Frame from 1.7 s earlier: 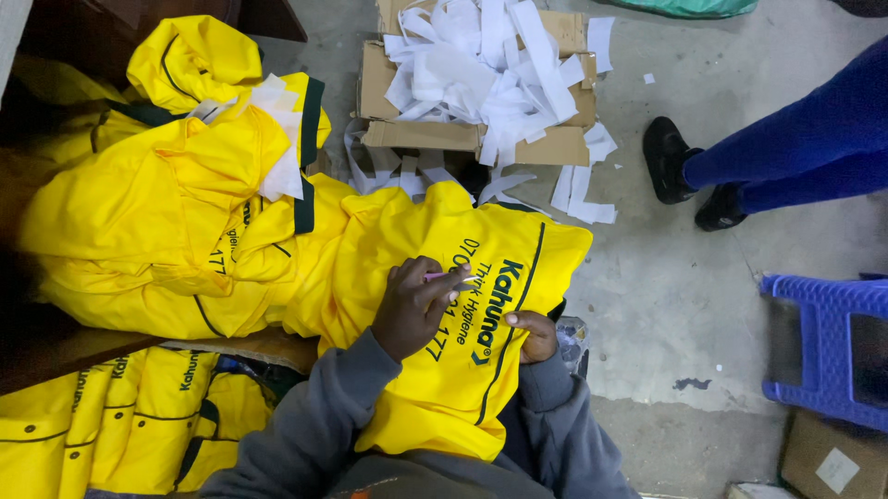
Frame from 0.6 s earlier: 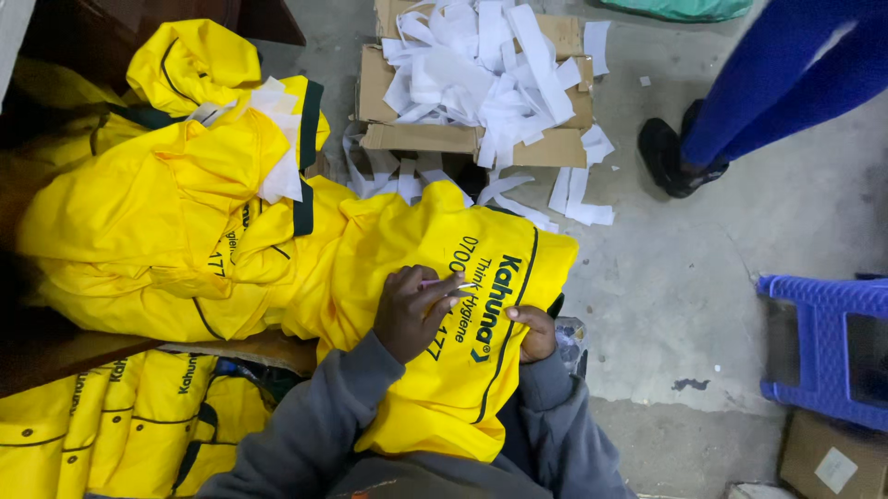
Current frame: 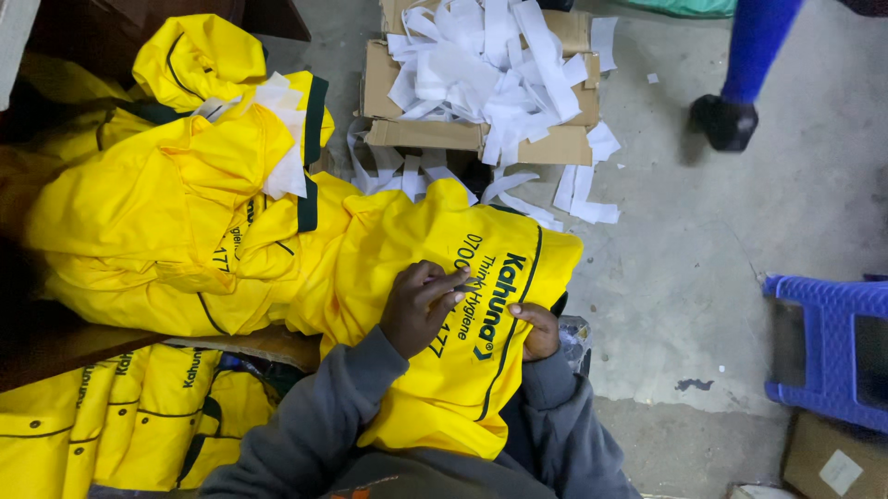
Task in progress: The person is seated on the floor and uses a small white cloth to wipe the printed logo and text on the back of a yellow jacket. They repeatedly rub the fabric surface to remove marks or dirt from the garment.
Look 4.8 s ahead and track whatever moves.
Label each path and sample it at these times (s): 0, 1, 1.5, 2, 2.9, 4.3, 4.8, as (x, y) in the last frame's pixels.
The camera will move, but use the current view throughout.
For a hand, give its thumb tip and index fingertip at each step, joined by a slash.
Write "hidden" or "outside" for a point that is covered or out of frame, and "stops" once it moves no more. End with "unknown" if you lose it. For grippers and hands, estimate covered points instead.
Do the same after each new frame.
small thread snips: (457, 281) (457, 278) (463, 292) (462, 281) (456, 278) (471, 291) (466, 297)
left hand: (460, 297)/(471, 276) (457, 292)/(468, 278) (470, 308)/(471, 283) (461, 298)/(470, 279) (459, 290)/(467, 278) (480, 314)/(476, 289) (473, 314)/(473, 295)
right hand: (517, 308)/(499, 279) (506, 323)/(498, 280) (500, 320)/(505, 275) (505, 322)/(500, 279) (507, 321)/(497, 284) (500, 320)/(501, 289) (498, 326)/(498, 284)

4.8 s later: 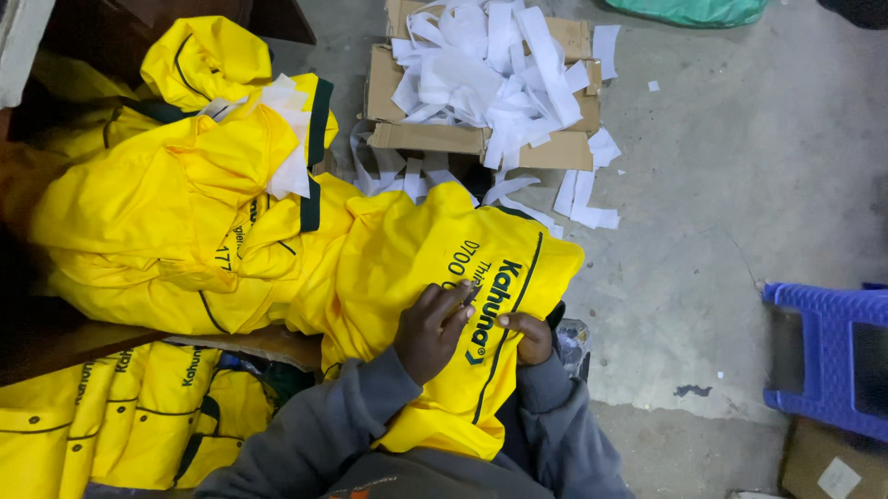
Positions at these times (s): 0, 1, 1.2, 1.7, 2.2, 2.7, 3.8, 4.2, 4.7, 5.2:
small thread snips: (466, 298) (467, 292) (467, 296) (470, 294) (463, 294) (470, 372) (471, 271) stops
left hand: (473, 315)/(473, 295) (475, 310)/(477, 287) (472, 314)/(473, 290) (474, 312)/(476, 289) (467, 308)/(473, 287) (460, 384)/(486, 388) (464, 298)/(481, 273) (469, 298)/(483, 277) (475, 291)/(481, 271) (473, 290)/(483, 272)

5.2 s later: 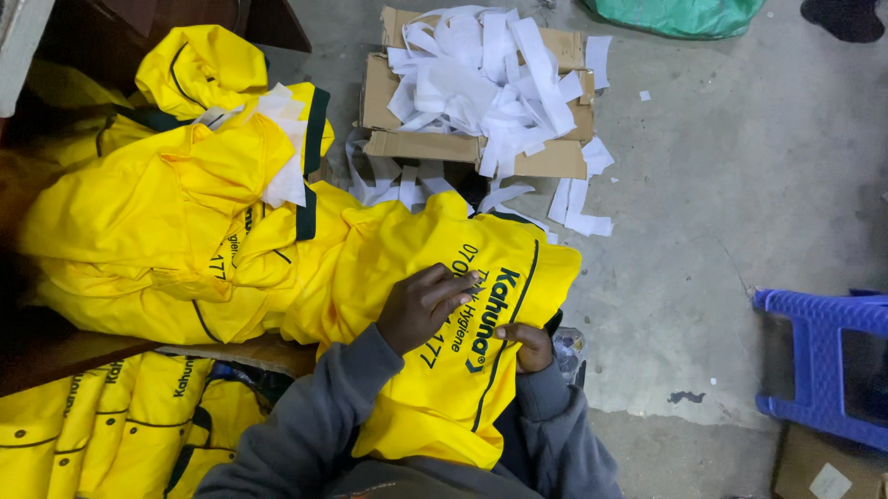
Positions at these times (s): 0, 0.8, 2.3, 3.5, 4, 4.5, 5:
small thread snips: (470, 286) (472, 284) (473, 287) (476, 283) (457, 258) (460, 265) (460, 268)
left hand: (471, 301)/(481, 284) (472, 301)/(480, 284) (478, 303)/(484, 288) (481, 297)/(487, 286) (454, 272)/(461, 254) (461, 279)/(463, 262) (463, 280)/(466, 267)
right hand: (497, 338)/(495, 299) (497, 336)/(496, 293) (502, 326)/(495, 306) (495, 336)/(498, 292) (491, 346)/(480, 311) (490, 338)/(478, 304) (520, 350)/(509, 319)

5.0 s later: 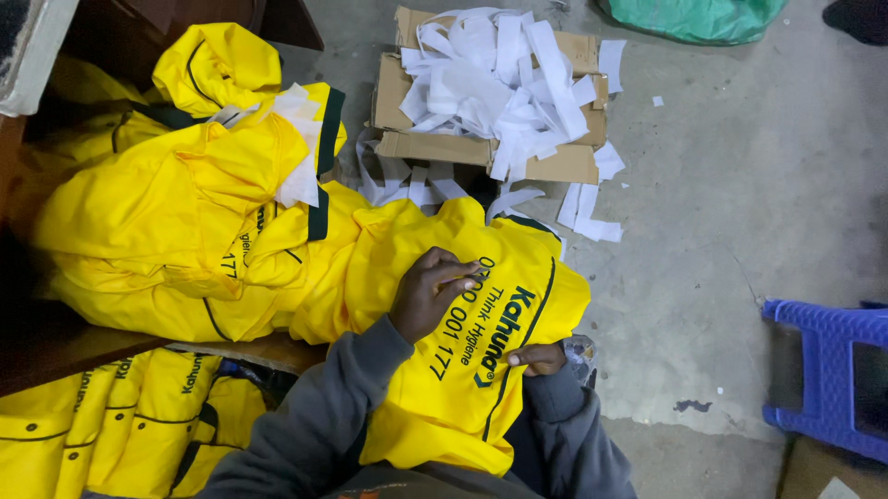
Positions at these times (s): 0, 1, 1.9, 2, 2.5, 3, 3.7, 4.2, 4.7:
small thread snips: (472, 276) (473, 268) (462, 279) (465, 278) (466, 269) (464, 270) (455, 287) (459, 284) (461, 282)
left hand: (475, 288)/(478, 275) (474, 281)/(477, 266) (461, 291)/(472, 280) (464, 291)/(477, 280) (463, 285)/(471, 271) (465, 284)/(471, 271) (454, 299)/(461, 284) stops
right hand: (530, 359)/(519, 327) (504, 352)/(491, 313) (510, 356)/(501, 314) (509, 356)/(500, 314) (505, 356)/(498, 309) (510, 358)/(505, 312) (512, 353)/(505, 308) (534, 352)/(526, 315) (512, 343)/(503, 304)

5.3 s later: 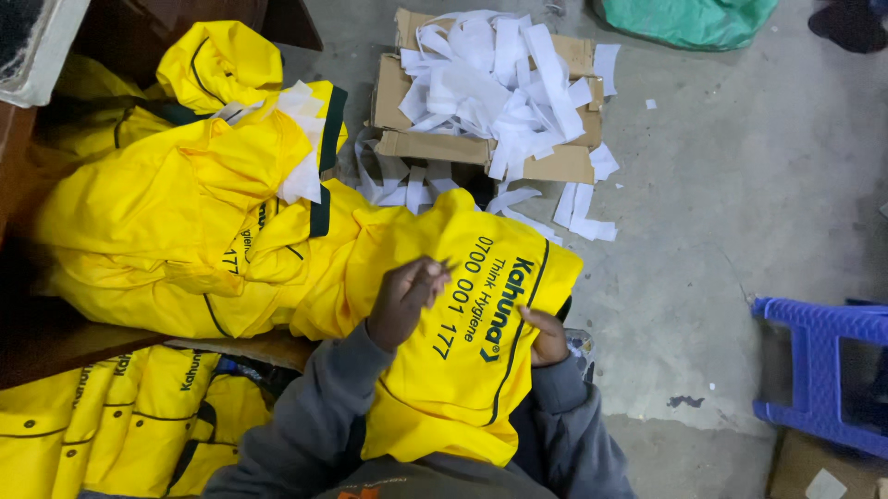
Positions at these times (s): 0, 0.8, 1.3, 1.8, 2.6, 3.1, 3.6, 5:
yellow jacket with Kahuna logo: (451, 310) (452, 317) (446, 311) (446, 317) (470, 305) (451, 307) (503, 286) (552, 266)
yellow jacket with Kahuna logo: (187, 198) (187, 198) (187, 198) (187, 198) (187, 198) (182, 194) (352, 326) (427, 310)
small thread snips: (441, 272) (461, 317) (473, 345) (466, 342) (266, 291) (133, 257) hidden (477, 486)
left hand: (434, 274)/(444, 292) (475, 442)/(508, 434) (466, 365)/(478, 333) (466, 359)/(481, 345) (362, 295)/(370, 280) (152, 256)/(153, 245) (489, 443)/(515, 429) (449, 489)/(511, 481)
right hand: (527, 307)/(510, 286) (564, 305)/(521, 282) (509, 361)/(496, 329) (502, 368)/(505, 326) (588, 353)/(626, 346) (454, 396)/(442, 375) (469, 309)/(460, 297) (497, 318)/(516, 286)

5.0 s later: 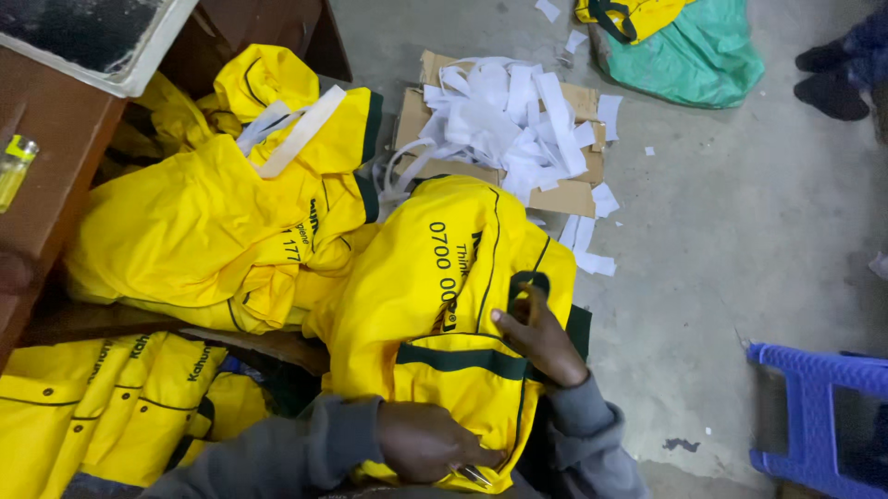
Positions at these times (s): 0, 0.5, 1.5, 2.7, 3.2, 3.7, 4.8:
yellow jacket with Kahuna logo: (437, 312) (460, 313) (441, 314) stops
small thread snips: (473, 475) hidden hidden (490, 371) (495, 371) stops
left hand: (448, 476)/(506, 473) (441, 417)/(435, 346) (472, 462)/(475, 463) (485, 394)/(494, 363) (488, 389)/(501, 367) stops
right hand: (501, 318)/(519, 297) (542, 314)/(523, 301) (556, 337)/(558, 324) (533, 359)/(519, 336) (533, 355)/(515, 332) stops

